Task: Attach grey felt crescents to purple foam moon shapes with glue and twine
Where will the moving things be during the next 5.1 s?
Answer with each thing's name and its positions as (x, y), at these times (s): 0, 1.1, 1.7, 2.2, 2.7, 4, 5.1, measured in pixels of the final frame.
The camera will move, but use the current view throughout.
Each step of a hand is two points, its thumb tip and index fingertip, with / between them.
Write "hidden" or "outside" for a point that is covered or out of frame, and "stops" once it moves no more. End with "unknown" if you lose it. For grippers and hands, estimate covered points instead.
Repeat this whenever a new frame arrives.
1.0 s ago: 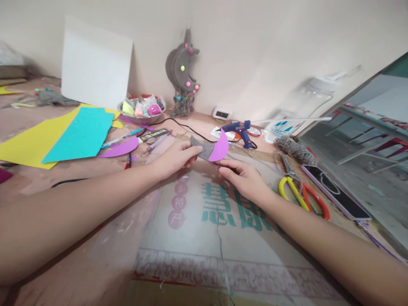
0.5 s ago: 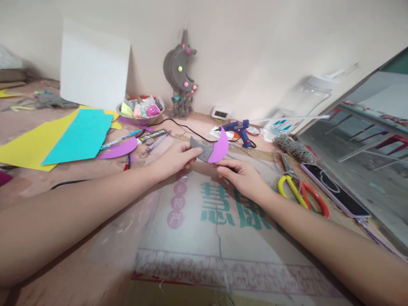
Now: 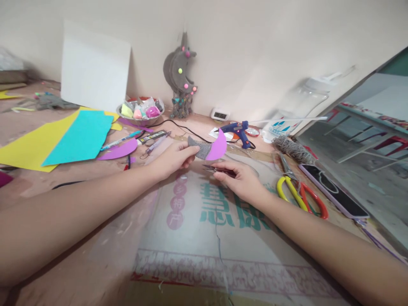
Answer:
purple foam crescent with grey-wrapped end: (211, 150) (212, 153) (211, 153) (213, 149) (212, 151) (211, 179) (209, 175)
pink thread snips: (220, 170) (222, 168) (221, 168) (215, 181) hidden (194, 209) (194, 209)
left hand: (201, 148)/(191, 161) (201, 151)/(191, 162) (201, 150)/(191, 162) (203, 149)/(192, 161) (199, 151)/(196, 152) (202, 164)/(202, 161) (208, 158)/(201, 164)
right hand: (214, 174)/(208, 166) (216, 171)/(210, 165) (215, 172)/(209, 164) (212, 185)/(205, 176) unknown

